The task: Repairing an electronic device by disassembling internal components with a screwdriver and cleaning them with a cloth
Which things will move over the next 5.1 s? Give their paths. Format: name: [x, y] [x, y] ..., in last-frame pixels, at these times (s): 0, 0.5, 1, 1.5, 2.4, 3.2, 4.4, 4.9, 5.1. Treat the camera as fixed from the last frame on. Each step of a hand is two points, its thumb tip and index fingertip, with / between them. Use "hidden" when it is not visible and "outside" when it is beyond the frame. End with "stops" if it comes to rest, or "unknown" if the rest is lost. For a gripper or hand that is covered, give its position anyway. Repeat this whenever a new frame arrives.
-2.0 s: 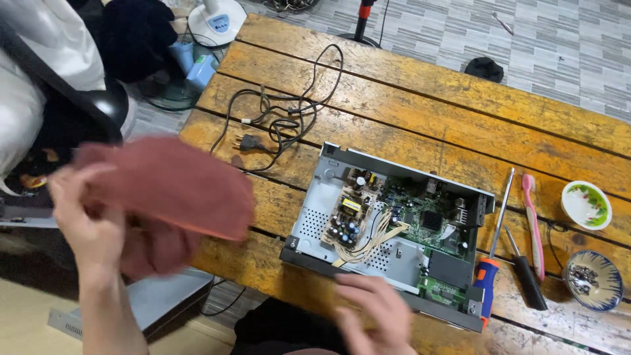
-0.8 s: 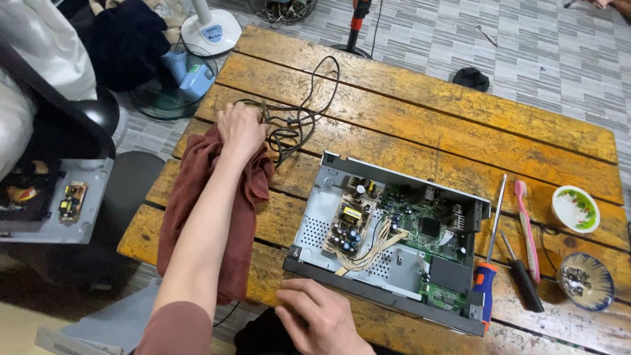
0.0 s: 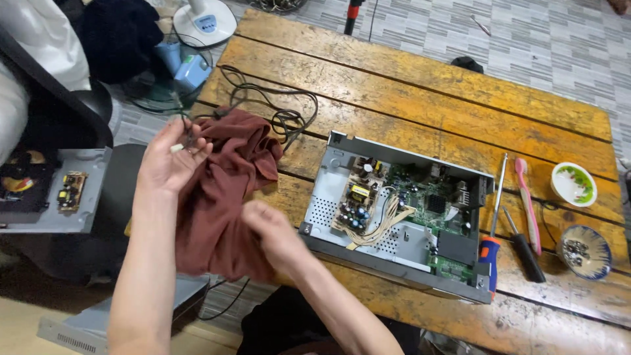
maroon cloth: [227, 192] [253, 101] [273, 176] [316, 162] [293, 158] [398, 66] [378, 88] [433, 85] [415, 80]
black power cord: [261, 99] [231, 48] [222, 92] [294, 86] [316, 96] [326, 131] [359, 146] [317, 176] [313, 157]
left hand: [177, 118]/[189, 122] [236, 128]/[239, 121] [261, 126]/[247, 99] [290, 96]/[299, 83] [326, 191]/[341, 169] [211, 241]/[223, 212] [352, 171]/[348, 186] [242, 241]/[252, 242] [252, 191]/[259, 175]
right hand: [242, 213]/[240, 214] [215, 139]/[204, 110] [277, 106]/[281, 98] [371, 116]/[346, 121] [322, 131]/[330, 136] outside [393, 64]/[397, 60] [481, 0]/[465, 11] [438, 13]/[415, 32]

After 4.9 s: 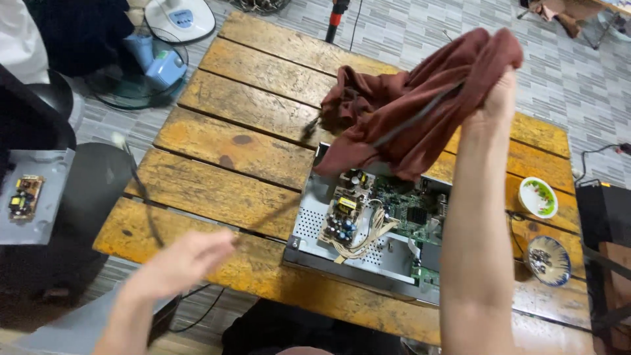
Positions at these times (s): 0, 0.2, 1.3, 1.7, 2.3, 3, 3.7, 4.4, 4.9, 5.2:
maroon cloth: [419, 104] [404, 99] [412, 106] [399, 115] [392, 113] [390, 113] [391, 114] [370, 117] [380, 122] [323, 130]
black power cord: [311, 192] [305, 172] [320, 241] [297, 283] [377, 207] [336, 261] [343, 256] [295, 248] [289, 251] [260, 237]
left hand: [227, 255]/[238, 256] [239, 204]/[246, 186] [290, 288]/[260, 297] [315, 244]/[320, 218] [367, 230]/[379, 213] [334, 284]/[345, 271] [343, 270]/[337, 296] [388, 159]/[378, 167] [356, 189]/[363, 185] [344, 173]/[335, 197]
right hand: [468, 30]/[453, 38] [430, 40]/[408, 57] [439, 65]/[440, 58] [422, 105]/[425, 97] [422, 97]/[432, 84] [410, 79]/[416, 61] [403, 66]/[404, 46] [347, 121]/[343, 98] [374, 110]/[366, 91] [311, 143]/[306, 135]

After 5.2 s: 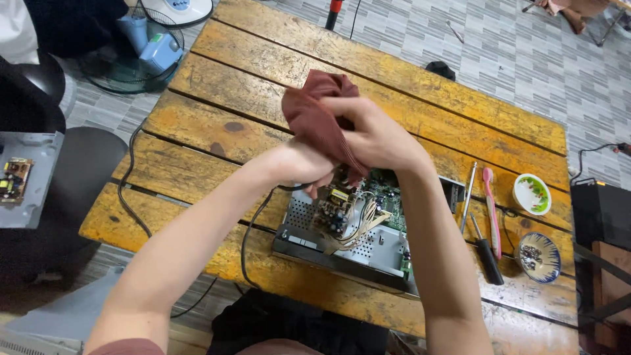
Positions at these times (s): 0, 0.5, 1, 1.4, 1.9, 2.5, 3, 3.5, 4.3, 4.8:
maroon cloth: [317, 116] [356, 90] [352, 102] [366, 107] [420, 118] [403, 127] [373, 189] [401, 202] [443, 175] [457, 197]
black power cord: [251, 225] [220, 250] [233, 167] [250, 183] stops
open electronic device chassis with circuit boards: [367, 225] [367, 225] [367, 225] [367, 225] [368, 213] [368, 209] [381, 223] [366, 206] [372, 212] [379, 195]
left hand: [338, 162]/[329, 187] [261, 121]/[278, 114] [292, 127]/[277, 116] [324, 151]/[315, 114] [310, 146]/[323, 132] [311, 142]/[323, 130] [310, 144]/[325, 130] [313, 143]/[330, 130] [319, 144]/[322, 140] [349, 110]/[348, 73]
right hand: [305, 129]/[300, 121] [363, 91]/[360, 88] [331, 143]/[337, 137] [386, 164]/[382, 157] [475, 145]/[473, 130] [471, 168]/[474, 179] [314, 257]/[306, 232] [374, 286]/[368, 277] [399, 179]/[411, 151] [421, 147]/[437, 148]

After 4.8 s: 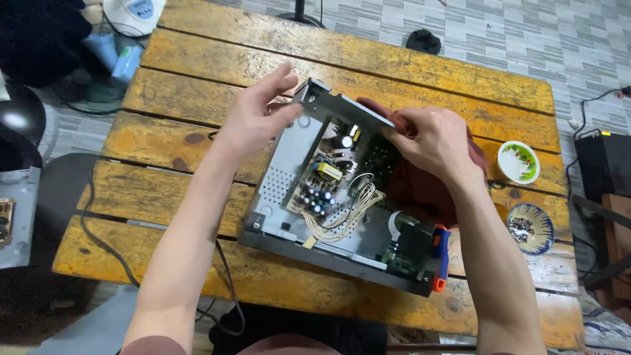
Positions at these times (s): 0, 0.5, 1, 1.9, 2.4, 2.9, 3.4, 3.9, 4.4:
maroon cloth: [424, 182] [411, 152] [385, 153] [413, 157] [366, 160] [364, 168] [392, 159] [388, 154] [427, 105]
open electronic device chassis with circuit boards: [347, 189] [336, 75] [361, 56] [242, 47] [275, 52] [284, 62] [292, 65] [293, 62] [294, 54]
left hand: [292, 108]/[286, 68] [313, 187]/[267, 126] [296, 134]/[267, 109] [243, 109]/[207, 93] [264, 124]/[225, 103] [274, 142]/[226, 112] [269, 149]/[227, 114] [268, 152]/[234, 119] [267, 141]/[231, 120]
right hand: [381, 134]/[399, 132] [445, 57]/[462, 94] [445, 103]/[443, 106] [362, 180]/[368, 164] [294, 169]/[294, 142] [298, 188]/[295, 179] [341, 154]/[344, 146] [328, 159]/[330, 149] [455, 75]/[447, 63]

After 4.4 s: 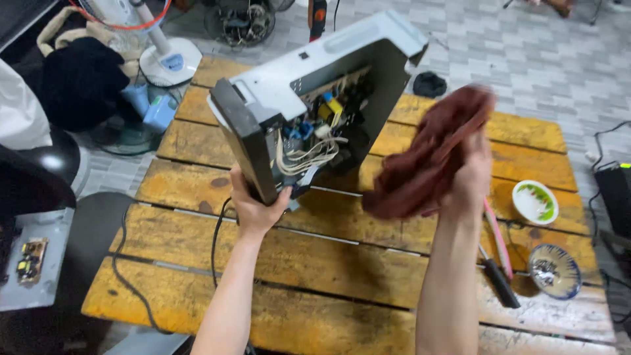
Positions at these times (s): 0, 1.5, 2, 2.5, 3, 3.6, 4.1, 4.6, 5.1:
maroon cloth: [434, 156] [364, 215] [395, 199] [349, 217] [358, 243] [354, 245] [346, 205] [349, 184] [421, 183]
open electronic device chassis with circuit boards: [311, 113] [349, 133] [343, 133] [347, 143] [360, 148] [327, 155] [322, 150] [327, 156] [344, 153]
left hand: [286, 188]/[253, 170] [293, 127]/[239, 83] [439, 241]/[365, 147] [391, 233]/[372, 159] [381, 253]/[365, 160] [380, 256]/[360, 168] [352, 258]/[321, 184] [351, 264]/[329, 196] [394, 258]/[378, 189]
right hand: [458, 130]/[450, 119] [367, 197]/[399, 189] [397, 213]/[387, 212] [369, 244]/[369, 235] [348, 290]/[380, 233] [442, 219]/[437, 208] [371, 203]/[367, 158] [349, 153]/[338, 151] [414, 189]/[430, 164]

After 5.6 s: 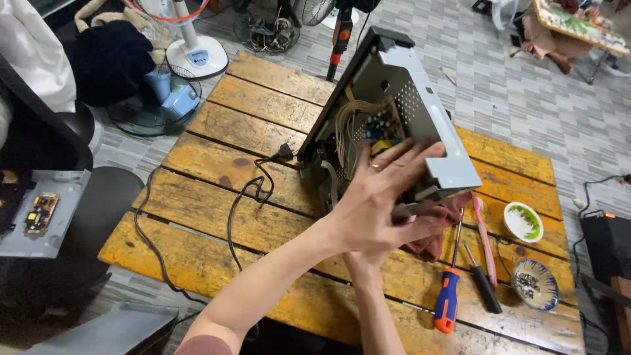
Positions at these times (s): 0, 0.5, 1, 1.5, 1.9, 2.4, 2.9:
open electronic device chassis with circuit boards: [385, 128] [402, 212] [361, 257] [344, 246] [368, 217] [372, 207] [369, 205]
left hand: [439, 222]/[433, 146] [297, 124]/[293, 101] [265, 234]/[264, 212] [252, 252]/[257, 241] [284, 231]/[285, 224] [294, 228]/[290, 216] [290, 232]/[290, 214]
right hand: [351, 219]/[408, 186] [446, 243]/[450, 193] [394, 223]/[385, 205] [357, 192]/[353, 196] [365, 168]/[366, 172] [371, 163]/[373, 154] [579, 283]/[585, 274]

